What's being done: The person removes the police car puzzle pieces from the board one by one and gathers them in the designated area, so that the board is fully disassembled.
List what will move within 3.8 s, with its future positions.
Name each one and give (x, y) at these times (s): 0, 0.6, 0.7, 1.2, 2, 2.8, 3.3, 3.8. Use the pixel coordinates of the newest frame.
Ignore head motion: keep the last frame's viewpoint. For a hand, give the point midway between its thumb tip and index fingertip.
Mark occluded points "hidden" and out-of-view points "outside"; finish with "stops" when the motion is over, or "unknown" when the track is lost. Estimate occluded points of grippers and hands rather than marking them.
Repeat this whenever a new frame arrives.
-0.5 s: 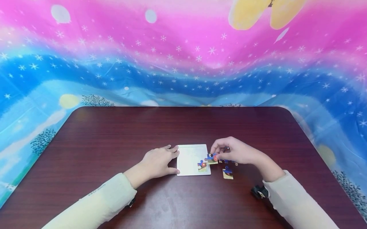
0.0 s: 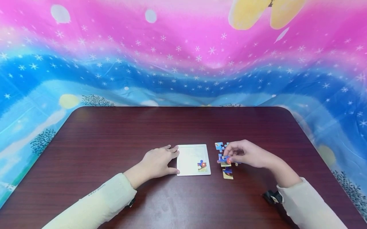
blue and yellow edge puzzle piece: (224, 161) (237, 165) (238, 166) (242, 171) stops
right hand: (229, 160) (241, 163) (242, 164) (246, 169) (245, 165) (218, 160) (205, 161) (205, 163)

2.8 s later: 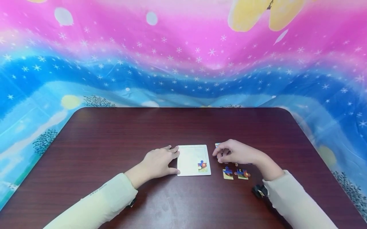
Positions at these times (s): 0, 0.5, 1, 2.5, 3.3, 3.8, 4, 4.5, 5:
blue and yellow corner puzzle piece: (202, 167) (202, 167) (203, 167) (204, 164) (218, 160) (229, 160) (235, 161) (249, 165) (257, 172)
right hand: (218, 160) (205, 161) (206, 163) (206, 161) (220, 155) (231, 155) (237, 156) (250, 160) (258, 166)

